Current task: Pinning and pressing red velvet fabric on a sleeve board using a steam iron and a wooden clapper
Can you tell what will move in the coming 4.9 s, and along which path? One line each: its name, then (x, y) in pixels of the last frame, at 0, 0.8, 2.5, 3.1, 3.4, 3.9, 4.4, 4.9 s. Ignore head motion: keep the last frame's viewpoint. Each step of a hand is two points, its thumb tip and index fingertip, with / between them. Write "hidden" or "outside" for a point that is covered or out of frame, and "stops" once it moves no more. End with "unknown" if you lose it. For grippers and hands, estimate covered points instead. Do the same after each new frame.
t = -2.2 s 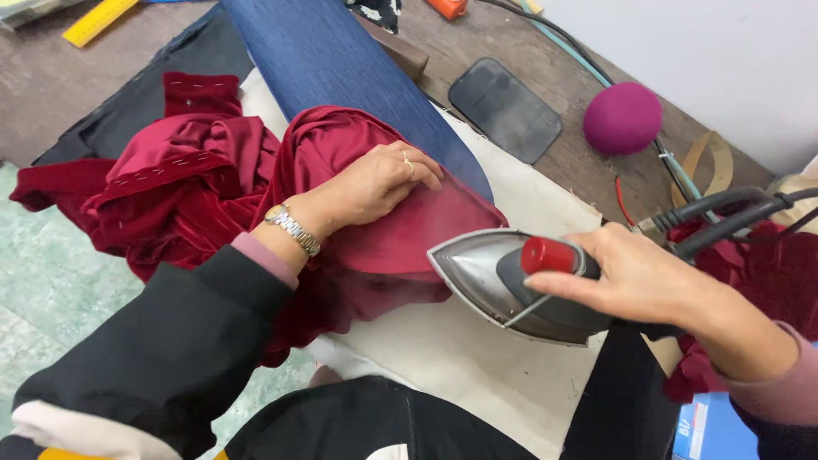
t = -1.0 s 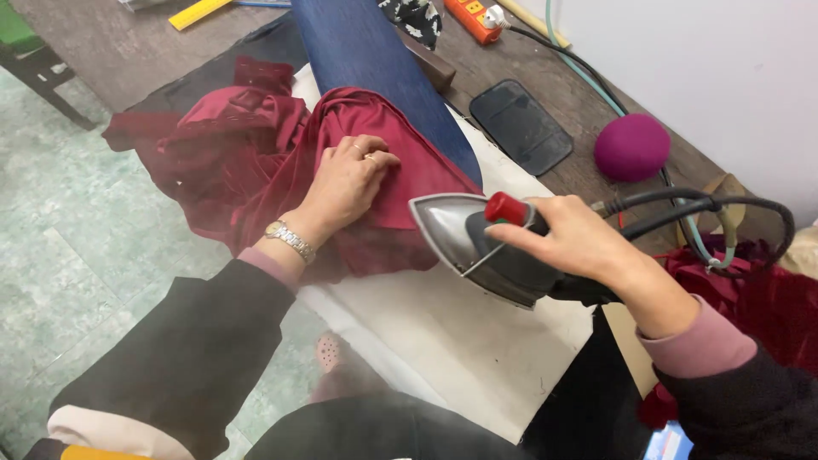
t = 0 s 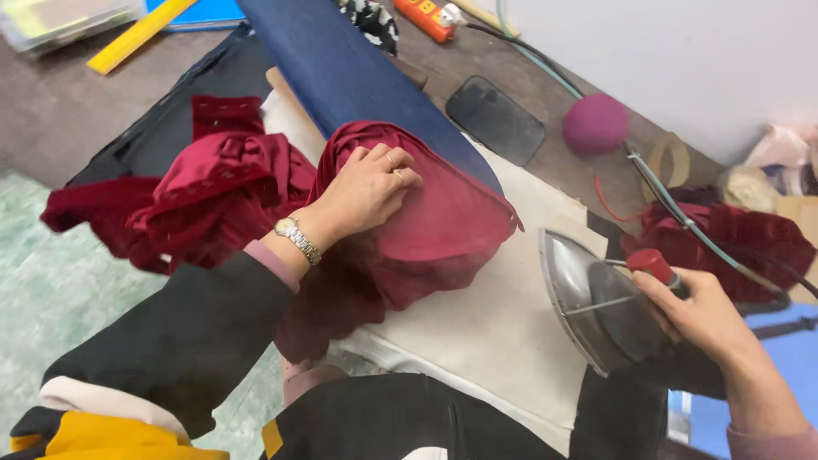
steam iron: (607, 304) (500, 320) (511, 111) stops
dark wooden clapper: (409, 72) (409, 72) (364, 51) (517, 199) (517, 234) (561, 244) (556, 238) (596, 251)
red velvet garment: (288, 211) (277, 168) (262, 136) (300, 170) (317, 192) (329, 218) (329, 218) (346, 210)
left hand: (405, 189)/(417, 185) (388, 158)/(408, 144) (389, 147)/(399, 138) (395, 154)/(417, 144) (395, 160)/(413, 155) (342, 182)/(323, 152) (361, 180)/(348, 187) (411, 227)/(392, 212)
right hand: (634, 275)/(667, 316) (494, 302)/(518, 300) (374, 74)/(375, 52) (550, 221)/(548, 177) (532, 251)/(528, 216) (563, 272)/(572, 243) (547, 243)/(559, 222) (504, 249)/(508, 231)

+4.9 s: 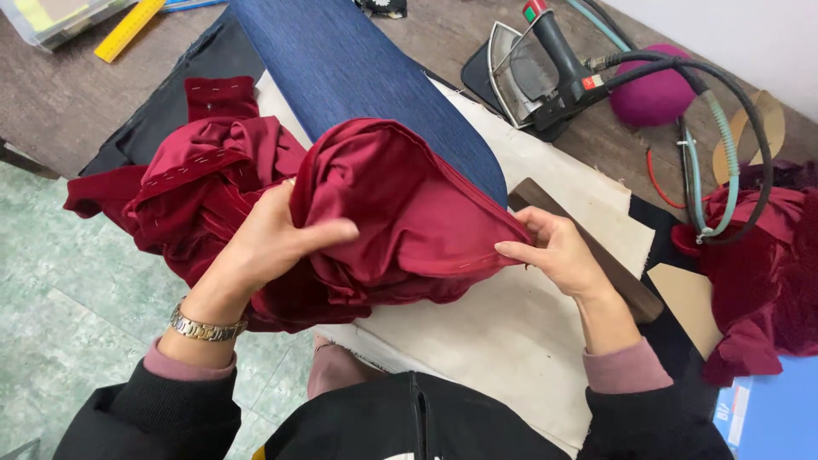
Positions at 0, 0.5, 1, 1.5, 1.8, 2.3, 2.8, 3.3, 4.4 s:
red velvet garment: (294, 211) (303, 252) (317, 216) (309, 209) (305, 220) (308, 210) (314, 207) (318, 209) (338, 217)
left hand: (362, 233)/(343, 215) (509, 360)/(507, 322) (390, 200)/(383, 191) (407, 245)/(387, 237) (424, 266)/(428, 260) (388, 225)/(378, 219) (428, 260)/(413, 255) (343, 219)/(322, 186) (396, 181)/(356, 133)
right hand: (492, 253)/(500, 231) (591, 247)/(593, 228) (536, 167)/(537, 168) (514, 140)/(517, 141) (538, 134)/(541, 131) (521, 111)/(523, 107) (552, 112)/(551, 108) (497, 147)/(503, 129) (525, 124)/(509, 116)

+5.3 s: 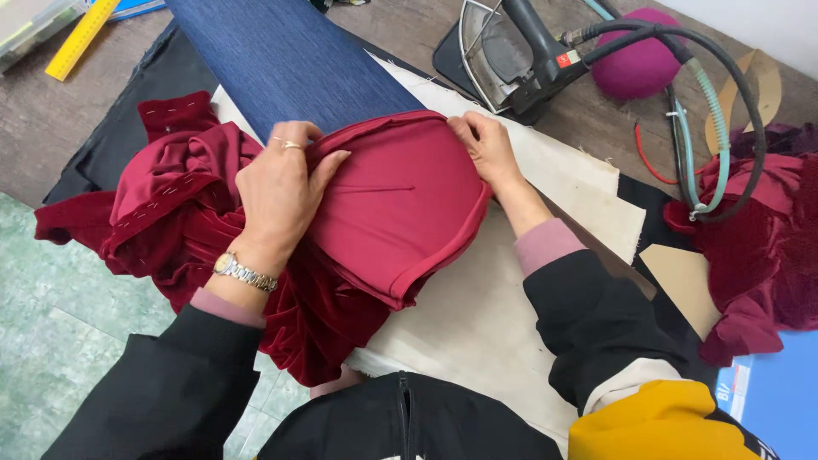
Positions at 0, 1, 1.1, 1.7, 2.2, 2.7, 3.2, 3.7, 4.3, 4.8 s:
left hand: (343, 157)/(316, 139) (306, 211)/(288, 210) (302, 206)/(283, 205) (306, 174)/(281, 147) (359, 208)/(364, 187) (349, 224)/(336, 218) (410, 281)/(398, 231) (417, 262)/(410, 249) (418, 270)/(415, 240) (396, 278)/(417, 258)
right hand: (450, 118)/(458, 134) (466, 232)/(467, 190) (470, 229)/(465, 190) (453, 235)/(452, 194) (487, 217)/(484, 183) (482, 211)/(485, 170) (485, 239)/(477, 231) (463, 236)/(458, 220) (459, 224)/(456, 221) (484, 211)/(471, 210)

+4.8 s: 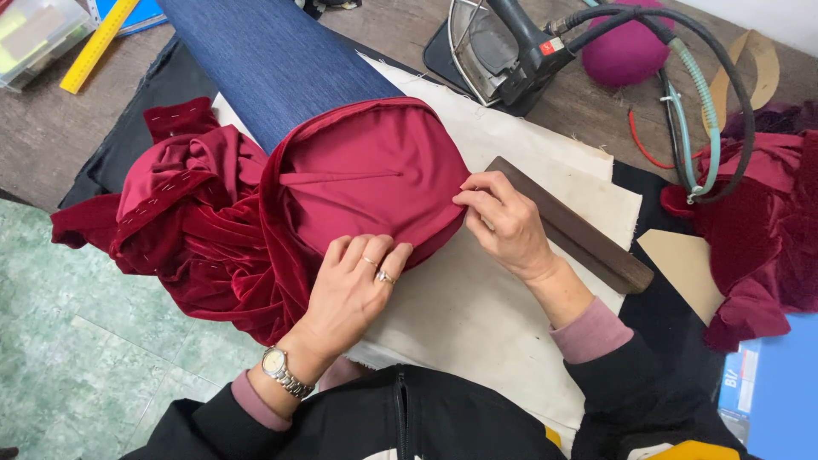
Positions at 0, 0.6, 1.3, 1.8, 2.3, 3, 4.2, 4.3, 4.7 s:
left hand: (386, 267)/(406, 247) (397, 258)/(403, 233) (397, 269)/(400, 252) (322, 183)/(295, 181) (322, 161)/(311, 178) (365, 227)/(381, 195) (455, 261)/(473, 205) (470, 255)/(480, 199) (431, 289)/(452, 248)
right hand: (472, 200)/(457, 200) (434, 223)/(433, 216) (494, 207)/(476, 197) (458, 207)/(459, 163) (403, 216)/(414, 164) (399, 218)/(415, 160) (539, 49)/(560, 8) (533, 32)/outside (489, 3)/outside

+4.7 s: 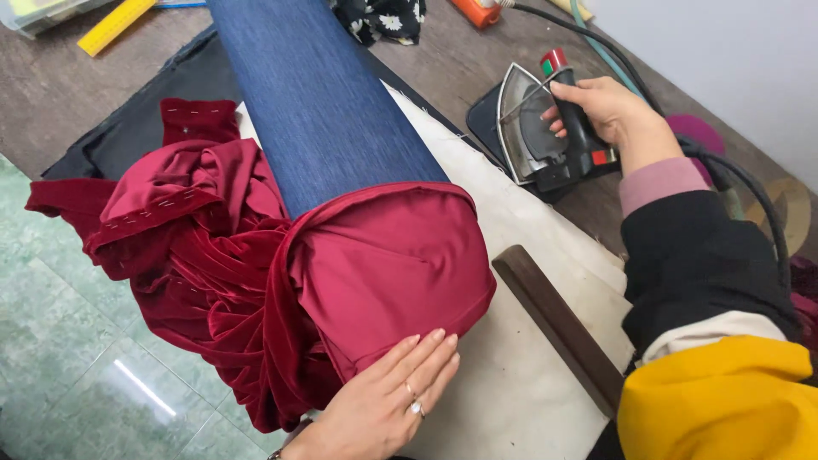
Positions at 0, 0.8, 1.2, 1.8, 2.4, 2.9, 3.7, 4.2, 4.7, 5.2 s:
steam iron: (552, 128) (591, 249) (532, 340) (466, 373) (595, 272) (554, 155) (565, 157) stops
dark wooden clapper: (562, 332) (562, 332) (562, 332) (562, 332) (562, 332) (562, 332) (552, 322) (477, 368) outside outside
red velvet garment: (275, 275) (253, 291) (236, 303) (224, 309) (172, 327) (193, 302) (188, 335) (187, 331) (228, 294) (241, 296)
left hand: (425, 399)/(458, 360) (379, 383)/(420, 357) (346, 401)/(377, 382) (260, 350)/(268, 341) (307, 413)/(323, 406) (293, 382)/(313, 370) (245, 369)/(255, 358) (245, 363)/(251, 353) (295, 312)/(272, 272) (300, 319)/(309, 304)
right hand: (549, 88)/(578, 88) (623, 205)/(648, 262) (540, 322)/(589, 354) (467, 437)/(520, 403) (601, 232)/(649, 271) (548, 108)/(570, 136) (561, 342)/(595, 307) (519, 346)/(542, 301) (548, 322)/(563, 296) (466, 193)/(454, 212)

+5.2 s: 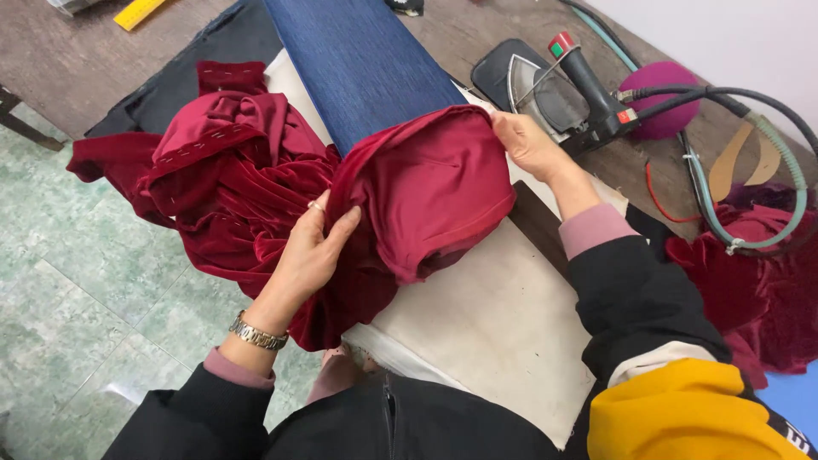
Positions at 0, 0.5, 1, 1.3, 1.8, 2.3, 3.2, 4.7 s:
red velvet garment: (300, 202) (321, 204) (334, 205) (338, 195) (325, 191) (332, 190) stops
left hand: (361, 205)/(365, 197) (419, 255)/(401, 249) (463, 246)/(452, 235) (440, 233)/(427, 229) (370, 171)/(356, 147) (460, 268)/(457, 264) (481, 259)/(469, 260) (471, 201)/(489, 197)
right hand: (489, 111)/(477, 135) (538, 223)/(558, 222) (577, 183)/(573, 168) (569, 156)/(563, 143) (510, 155)/(521, 127) (485, 243)/(508, 225) (530, 242)/(515, 234) (486, 247)/(497, 241)

